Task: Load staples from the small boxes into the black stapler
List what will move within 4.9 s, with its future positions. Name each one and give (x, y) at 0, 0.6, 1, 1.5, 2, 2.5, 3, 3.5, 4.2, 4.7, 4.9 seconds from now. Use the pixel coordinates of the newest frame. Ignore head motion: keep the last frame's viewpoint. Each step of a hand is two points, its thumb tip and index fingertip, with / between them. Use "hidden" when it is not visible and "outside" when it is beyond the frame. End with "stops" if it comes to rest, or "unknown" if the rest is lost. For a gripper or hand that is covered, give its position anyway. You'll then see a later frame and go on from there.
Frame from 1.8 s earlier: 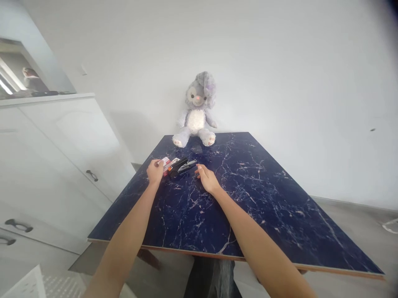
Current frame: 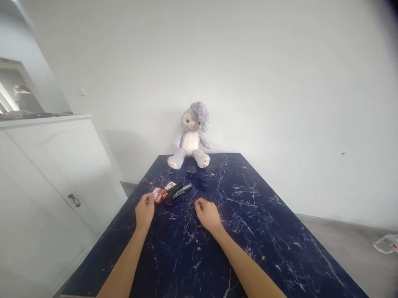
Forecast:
red and white staple box: (158, 195) (157, 195) (156, 195) (156, 194) (161, 191) (164, 191) (162, 191) (157, 190) (157, 192) (148, 190) (152, 194)
left hand: (152, 198)/(153, 195) (153, 197)/(152, 193) (149, 200)/(148, 197) (146, 200)/(145, 196) (159, 192)/(159, 188) (164, 192)/(164, 187) (162, 192)/(160, 188) (155, 192)/(154, 188) (158, 193)/(158, 190) (149, 192)/(148, 188) (153, 195)/(153, 193)
right hand: (199, 204)/(195, 207) (195, 209)/(194, 210) (202, 231)/(204, 233) (199, 211)/(204, 218) (188, 191)/(192, 180) (185, 197)/(187, 184) (181, 200)/(184, 183) (183, 198)/(184, 185) (181, 201)/(181, 192) (186, 199)/(184, 193) (187, 199)/(185, 192)

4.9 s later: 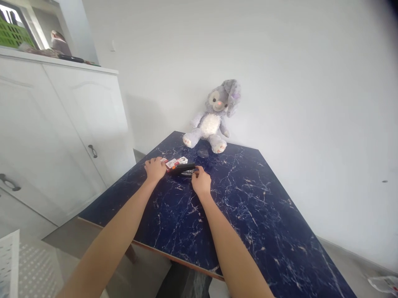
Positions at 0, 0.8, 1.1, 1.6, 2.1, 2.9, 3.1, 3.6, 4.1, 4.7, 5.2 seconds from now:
black stapler with orange button: (184, 170) (181, 166) stops
red and white staple box: (162, 161) (159, 163) (157, 163) (165, 162) (160, 157) (181, 166) (186, 169) (184, 174) (183, 174) stops
red and white staple box: (172, 163) (171, 159) (186, 169) (184, 171) (182, 174) (194, 167) (196, 168) (194, 168) stops
left hand: (163, 161)/(163, 160) (164, 153)/(168, 158) (179, 163)/(180, 167) (165, 164)/(164, 156) (164, 162)/(160, 154) (178, 162)/(179, 157) (187, 168)/(188, 167) (185, 177)/(185, 159) (184, 178)/(179, 155) (185, 173)/(185, 159) (179, 171)/(184, 161)
right hand: (196, 174)/(194, 167) (183, 178)/(192, 161) (185, 175)/(188, 165) (186, 173)/(186, 174) (185, 174)/(185, 169) (192, 169)/(196, 165) (194, 170)/(198, 167) (194, 171)/(196, 170) (193, 174)/(192, 173) (194, 175)/(195, 167) (196, 173)/(198, 165)

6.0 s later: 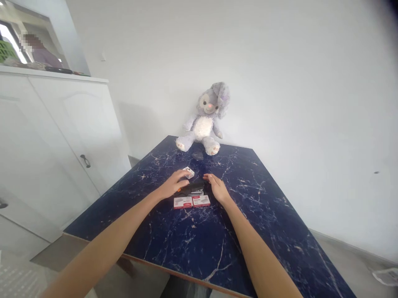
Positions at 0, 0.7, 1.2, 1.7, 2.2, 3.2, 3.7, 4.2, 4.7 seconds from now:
black stapler with orange button: (192, 187) (199, 189) (202, 187) (203, 187) (203, 186) (202, 186) (204, 185) (214, 190) (214, 190)
red and white staple box: (183, 202) (183, 202) (183, 202) (183, 202) (183, 202) (184, 202) (220, 173) (216, 178) (203, 181)
small white patterned box: (188, 172) (204, 182) (212, 181) (211, 181) (213, 182) (213, 183) (213, 183) (213, 183) hidden
left hand: (188, 182)/(192, 175) (188, 198)/(194, 188) (187, 178)/(191, 180) (188, 181)/(191, 180) (188, 180)/(191, 178) (189, 181)/(192, 177) (188, 180)/(191, 176) (186, 173)/(186, 171) (202, 178)/(201, 173)
right hand: (210, 175)/(204, 177) (208, 188)/(206, 182) (215, 188)/(211, 183) (213, 191)/(209, 185) (219, 183)/(213, 182) (193, 207)/(190, 198) (227, 178)/(231, 170) (222, 185)/(227, 176) (211, 191)/(215, 181)

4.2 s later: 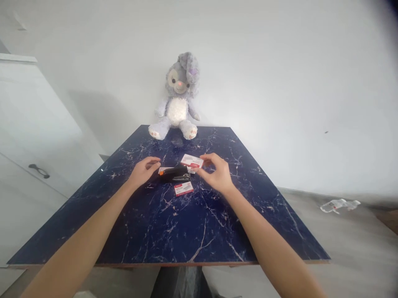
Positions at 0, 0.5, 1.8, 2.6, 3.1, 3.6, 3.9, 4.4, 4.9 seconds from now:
red and white staple box: (192, 162) (180, 168) (177, 168) (178, 168) (175, 169) (176, 169) (178, 169) (176, 167) (178, 164)
silver strip of staples: hidden hidden hidden hidden hidden hidden hidden (191, 166) (201, 158)
left hand: (159, 164)/(161, 161) (175, 166)/(174, 161) (171, 166)/(166, 169) (172, 169)/(168, 168) (169, 166)/(164, 164) (169, 166)/(168, 160) (171, 167)/(172, 165) (168, 164)/(169, 163) (173, 165)/(171, 163)
right hand: (197, 169)/(201, 159) (185, 178)/(188, 167) (191, 173)/(186, 171) (187, 174)/(187, 172) (184, 179)/(184, 178) (190, 170)/(189, 173) (194, 167)/(193, 168) (193, 169)/(190, 166) (205, 160)/(201, 160)

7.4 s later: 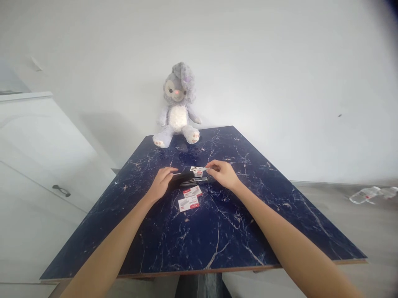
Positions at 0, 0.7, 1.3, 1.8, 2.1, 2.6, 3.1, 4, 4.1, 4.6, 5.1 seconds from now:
silver strip of staples: (201, 169) (195, 178) (197, 178) (197, 179) (197, 178) (199, 179) (200, 179) (201, 179) (200, 180) hidden hidden
left hand: (170, 174)/(177, 171) (170, 174)/(174, 166) (170, 174)/(174, 165) (170, 174)/(174, 165) (170, 173)/(176, 169) (171, 173)/(178, 170) (167, 185)/(173, 176) (172, 188)/(176, 177) (172, 188)/(176, 177) (177, 188)/(180, 175) (177, 190)/(181, 177)
right hand: (209, 169)/(206, 168) (200, 178)/(198, 178) (201, 180)/(199, 177) (201, 181)/(199, 179) (202, 178)/(201, 174) (205, 175)/(202, 176) (209, 175)/(211, 178) (208, 178)/(209, 180) (208, 179)/(209, 181) (204, 184)/(208, 186) (204, 185)/(207, 187)

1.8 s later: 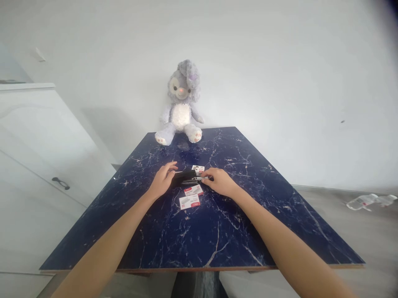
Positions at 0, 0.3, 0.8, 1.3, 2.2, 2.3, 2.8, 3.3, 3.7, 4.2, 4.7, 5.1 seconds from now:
black stapler with orange button: (185, 178) (184, 179) (185, 178) (182, 178) (185, 179) (185, 179) (189, 181) (189, 181) (196, 177) (197, 182) stops
red and white staple box: hidden hidden hidden hidden hidden hidden (178, 173) (178, 173) (177, 174) (176, 175) (185, 184) (188, 188)
left hand: (173, 171)/(177, 163) (173, 171)/(179, 166) (174, 171)/(180, 168) (169, 182)/(176, 174) (174, 186)/(178, 175) (174, 186)/(179, 175) (179, 186)/(183, 173) (179, 188)/(183, 175) (191, 192)/(187, 178) (178, 176)/(179, 173) (188, 191)/(194, 179) (191, 198)/(193, 180)
right hand: (203, 180)/(201, 178) (204, 177)/(204, 173) (207, 175)/(204, 175) (211, 175)/(213, 177) (211, 177)/(211, 179) (210, 178)/(211, 181) (206, 183)/(210, 186) (206, 184)/(209, 186) (208, 174)/(206, 176) (202, 173)/(201, 164) (194, 199)/(193, 166) (199, 193)/(193, 168)

